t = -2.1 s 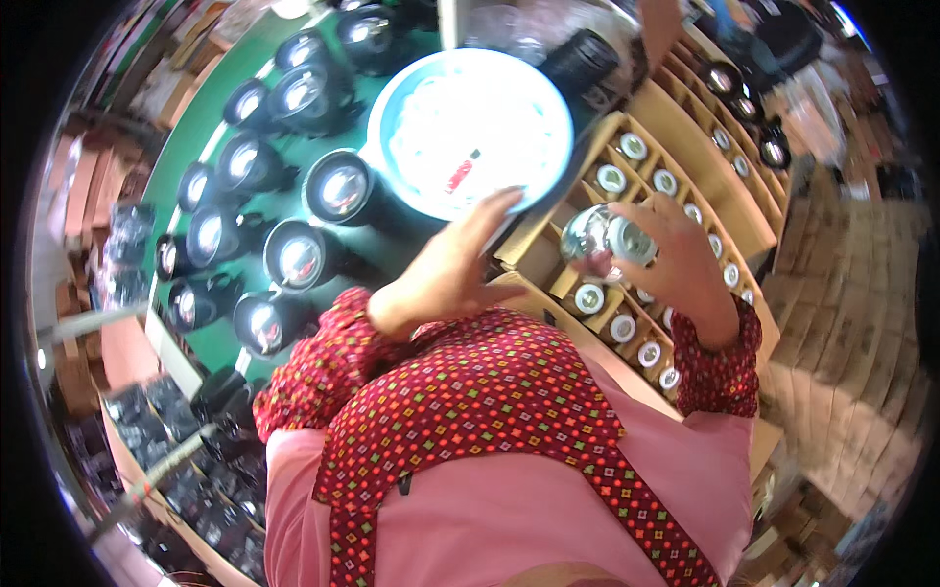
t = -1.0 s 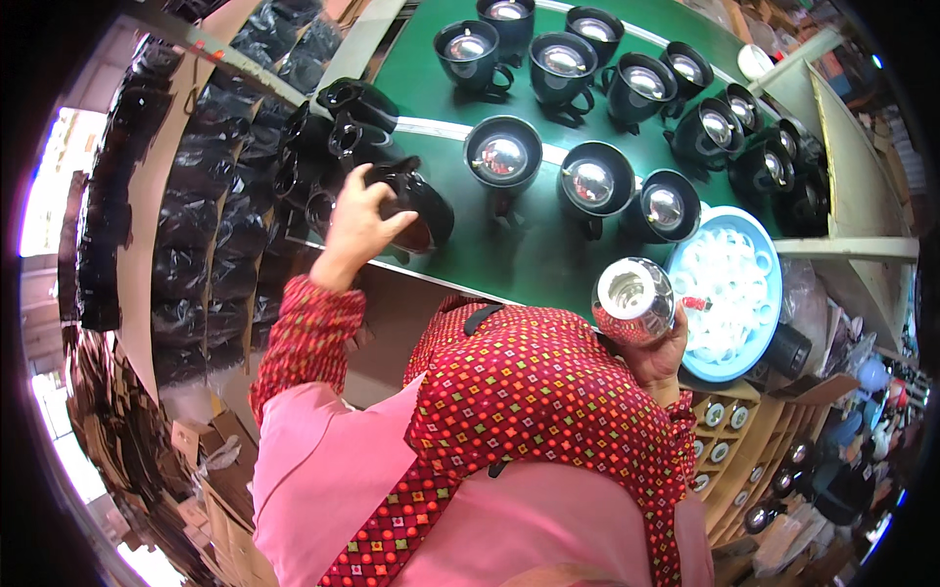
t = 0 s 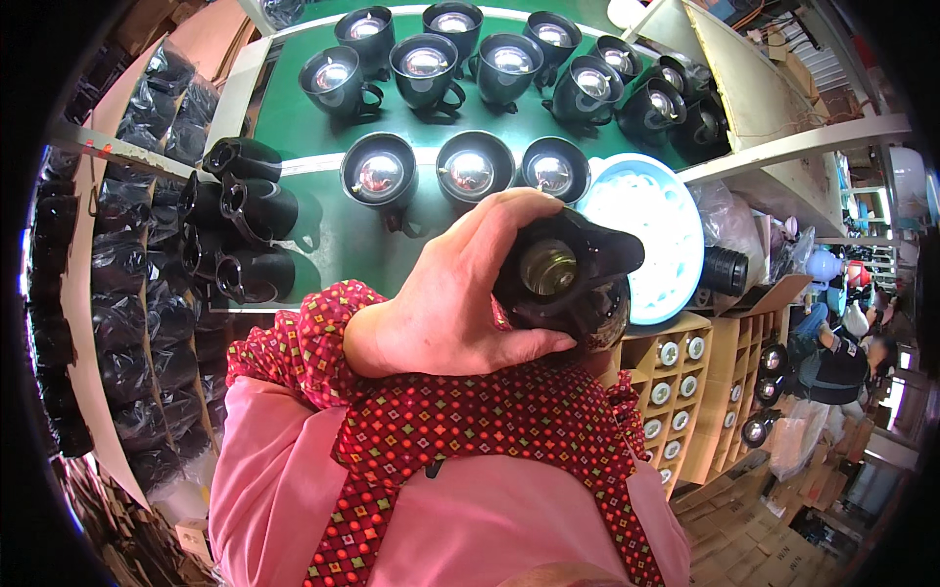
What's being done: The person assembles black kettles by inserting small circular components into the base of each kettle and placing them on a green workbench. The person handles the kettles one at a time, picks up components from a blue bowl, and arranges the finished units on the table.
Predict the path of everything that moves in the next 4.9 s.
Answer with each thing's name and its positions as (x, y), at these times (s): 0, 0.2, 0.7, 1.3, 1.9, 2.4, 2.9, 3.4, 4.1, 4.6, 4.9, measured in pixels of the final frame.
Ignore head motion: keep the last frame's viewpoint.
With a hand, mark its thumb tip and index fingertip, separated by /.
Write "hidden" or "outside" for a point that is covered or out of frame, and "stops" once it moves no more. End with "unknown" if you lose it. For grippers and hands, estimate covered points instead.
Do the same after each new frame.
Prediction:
black kettle shell: (566, 271) (564, 265) (374, 99) (226, 72) (318, 60) (310, 47) stops
black kettle shell: (260, 208) (260, 208) (260, 208) (260, 208) (260, 208) (260, 208) (260, 208) (260, 208) (260, 208) (261, 193) (392, 186)
silver glass liner with white ring: (576, 293) (546, 251) (398, 108) (230, 75) (319, 59) (309, 42) stops
silver glass liner with white ring: hidden hidden hidden hidden hidden hidden (638, 433) (740, 414) (601, 265) (551, 242) (538, 257)
left hand: (552, 342)/(553, 195) (539, 329)/(527, 177) (294, 142)/(362, 102) (227, 107)/(238, 95) (293, 95)/(293, 77) (283, 37)/(274, 50) (523, 114)/(528, 101) (656, 397)/(714, 354) (454, 219)/(393, 145) (257, 180)/(234, 189) (293, 254)/(289, 191)
right hand: (601, 304)/(569, 278) (629, 286)/(607, 252) (429, 194)/(425, 185) (300, 164)/(277, 145) (596, 357)/(598, 357) (621, 426)/(636, 428) (618, 432)/(636, 427) (700, 431)/(727, 405) (639, 253)/(571, 235) (606, 254)/(549, 237) (581, 262)/(539, 247)

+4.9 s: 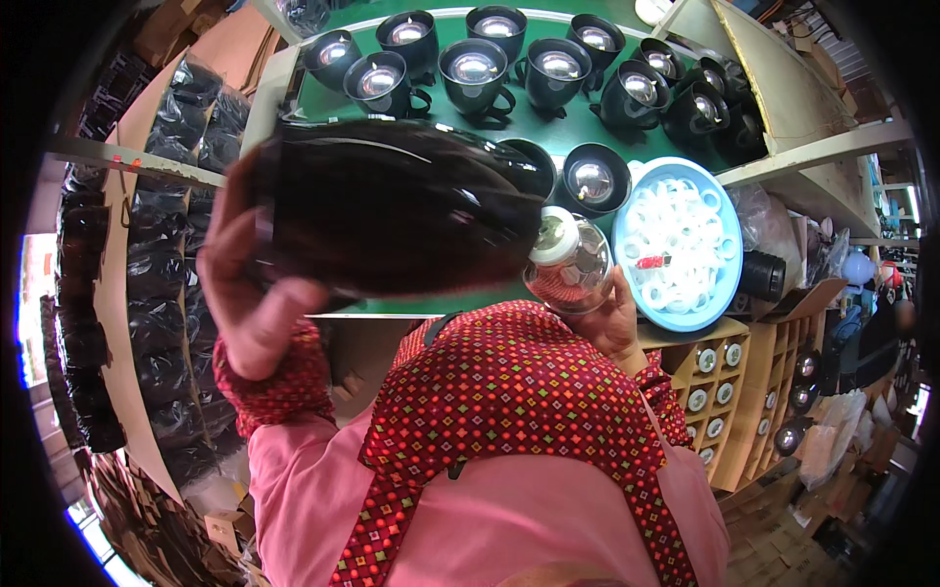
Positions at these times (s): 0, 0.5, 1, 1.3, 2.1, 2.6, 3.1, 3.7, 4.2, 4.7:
black kettle shell: (394, 208) (630, 294) (654, 310) (638, 298) (572, 254) (563, 242) stops
black kettle shell: (298, 280) (298, 280) (298, 280) (298, 280) (298, 280) (298, 280) (298, 280) (298, 280) (294, 282) (376, 321)
silver glass liner with white ring: (567, 261) (614, 300) (639, 303) (654, 305) (580, 259) (565, 247) stops
silver glass liner with white ring: (707, 358) (707, 358) (707, 358) (707, 358) (707, 358) (687, 343) (715, 341) (639, 303) (593, 273) (577, 296)
left hand: (313, 269)/(311, 207) (606, 354)/(609, 224) (578, 245)/(592, 206) (577, 248)/(606, 287) (513, 250)/(517, 250) (469, 234)/(456, 197) (605, 322)/(650, 274) (594, 381)/(633, 255) (309, 274)/(285, 278) (334, 397)/(338, 302)
right hand: (614, 265)/(571, 250) (642, 322)/(614, 297) (703, 384)/(707, 324) (623, 365)/(638, 356) (598, 317)/(621, 302) (678, 345)/(699, 338) (719, 355)/(740, 335) (648, 324)/(628, 259) (630, 283)/(577, 272) (607, 293)/(564, 274)

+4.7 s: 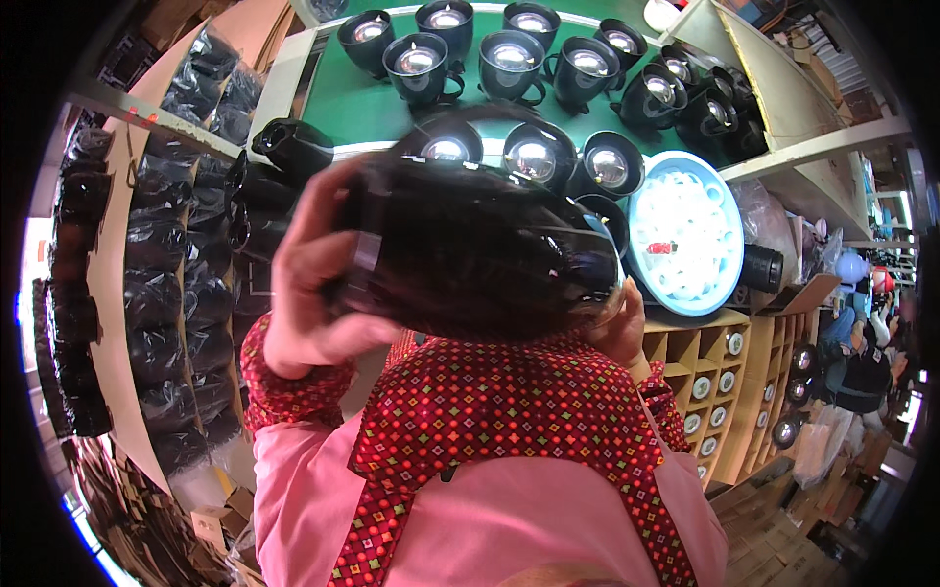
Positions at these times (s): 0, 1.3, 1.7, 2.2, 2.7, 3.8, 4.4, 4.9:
black kettle shell: (477, 249) (605, 281) (528, 241) (493, 227) (446, 218) (489, 229) stops
black kettle shell: (294, 147) (294, 147) (294, 147) (294, 147) (294, 147) (294, 147) (292, 151) (367, 87)
silver glass liner with white ring: (599, 279) hidden (529, 242) (488, 227) (443, 217) (489, 230) stops
silver glass liner with white ring: hidden hidden hidden hidden (712, 390) (713, 312) (624, 252) (604, 251)
left hand: (398, 348)/(395, 252) (537, 282)/(545, 196) (468, 237)/(499, 255) (466, 248)/(470, 235) (425, 227)/(430, 235) (665, 364)/(710, 249) (290, 154)/(276, 142) (328, 110)/(313, 72)
right hand: (629, 276)/(589, 257) (670, 341)/(660, 285) (520, 293)/(516, 289) (479, 270)/(473, 251) (695, 378)/(710, 379) (716, 308)/(690, 260) (675, 254)/(602, 230) (656, 278)/(612, 246)

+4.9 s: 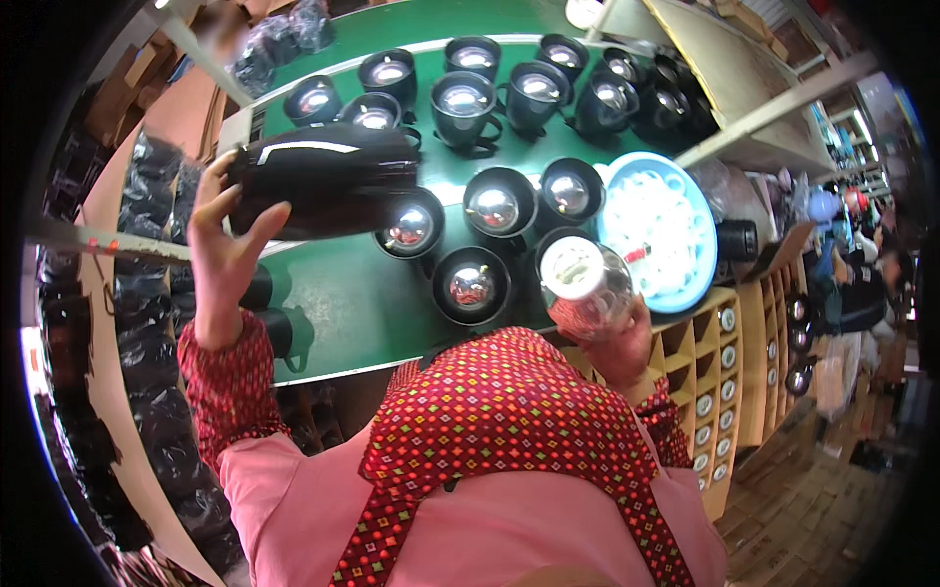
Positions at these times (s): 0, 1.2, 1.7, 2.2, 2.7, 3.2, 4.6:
black kettle shell: (323, 182) (642, 320) (517, 201) (281, 183) (304, 171) (289, 155) (314, 151)
silver glass liner with white ring: (586, 286) (629, 315) (444, 233) (290, 178) (306, 174) (286, 152) (309, 147)
left hand: (290, 215)/(264, 174) (630, 387)/(675, 263) (375, 196)/(442, 148) (259, 249)/(265, 202) (300, 191)/(306, 180) (320, 171)/(312, 166) (649, 385)/(690, 289)
right hand: (638, 292)/(590, 272) (663, 305)/(638, 272) (559, 307)/(592, 260) (337, 226)/(340, 224) (392, 265)/(365, 246) (627, 387)/(629, 383) (701, 334)/(694, 275)

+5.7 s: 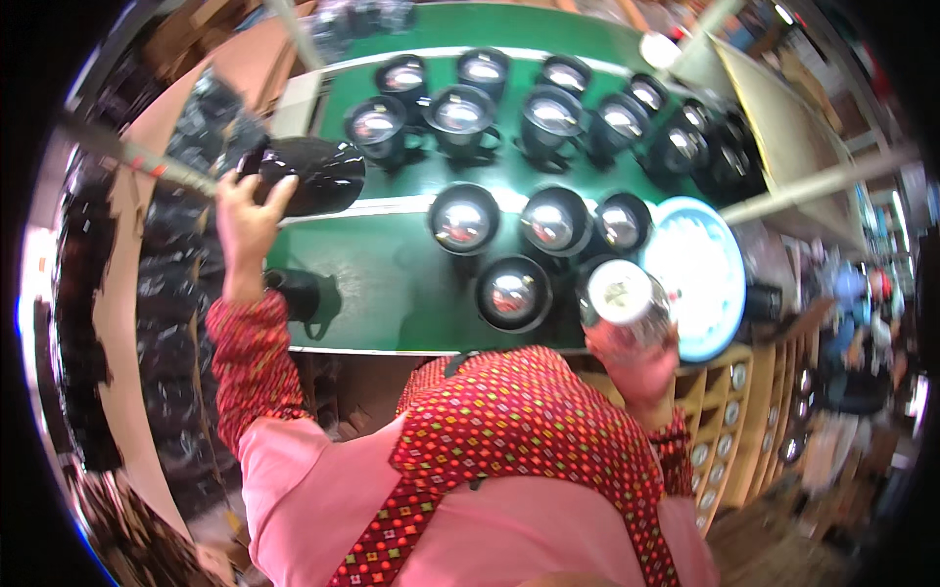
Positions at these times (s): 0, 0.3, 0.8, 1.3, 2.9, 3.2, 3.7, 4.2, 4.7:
black kettle shell: (305, 176) (558, 276) (676, 347) (659, 334) (324, 116) (323, 107) (315, 103) (325, 104) (340, 107)
silver glass liner with white ring: (626, 305) (617, 322) (647, 348) (649, 323) (326, 117) (321, 104) (313, 98) (323, 98) (336, 98)
silver glass liner with white ring: hidden hidden hidden hidden hidden hidden (638, 443) (638, 438) (705, 401)
left hand: (286, 186)/(264, 181) (479, 345)/(447, 225) (649, 400)/(684, 288) (642, 398)/(687, 271) (308, 129)/(312, 122) (314, 139)/(313, 114) (295, 104)/(290, 117) (393, 94)/(402, 91) (662, 422)/(721, 363)
right hand: (676, 321)/(632, 291) (660, 315)/(614, 287) (642, 373)/(642, 335) (686, 355)/(691, 334) (647, 355)/(656, 343) (649, 426)/(651, 429) (670, 438)/(671, 443) (625, 445)/(648, 430) (693, 427)/(736, 379)

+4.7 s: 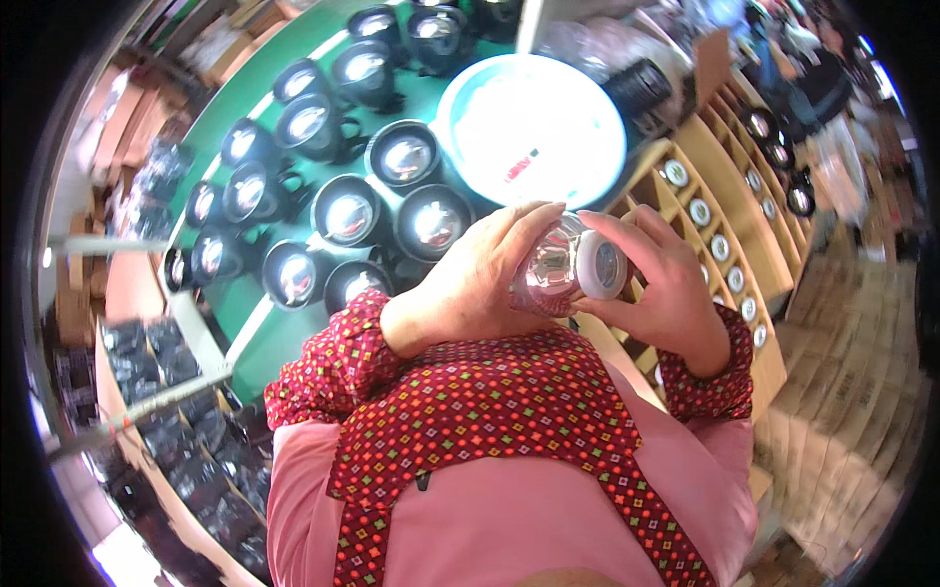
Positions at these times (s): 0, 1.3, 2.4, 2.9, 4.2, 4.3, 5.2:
black kettle shell: hidden (188, 449) (311, 395) (227, 465) (197, 327) (195, 333) hidden
silver glass liner with white ring: (570, 266) (390, 259) (304, 405) (237, 435) (201, 313) (199, 318) hidden
left hand: (544, 319)/(554, 210) (209, 448)/(207, 426) (321, 486)/(226, 451) (260, 471)/(251, 438) (337, 482)/(343, 472) (329, 485)/(337, 476) outside
right hand: (583, 301)/(589, 211) (430, 221)/(391, 241) (368, 338)/(350, 335) (269, 471)/(253, 468) (228, 313)/(202, 317) (228, 318)/(203, 321) outside/(173, 579)

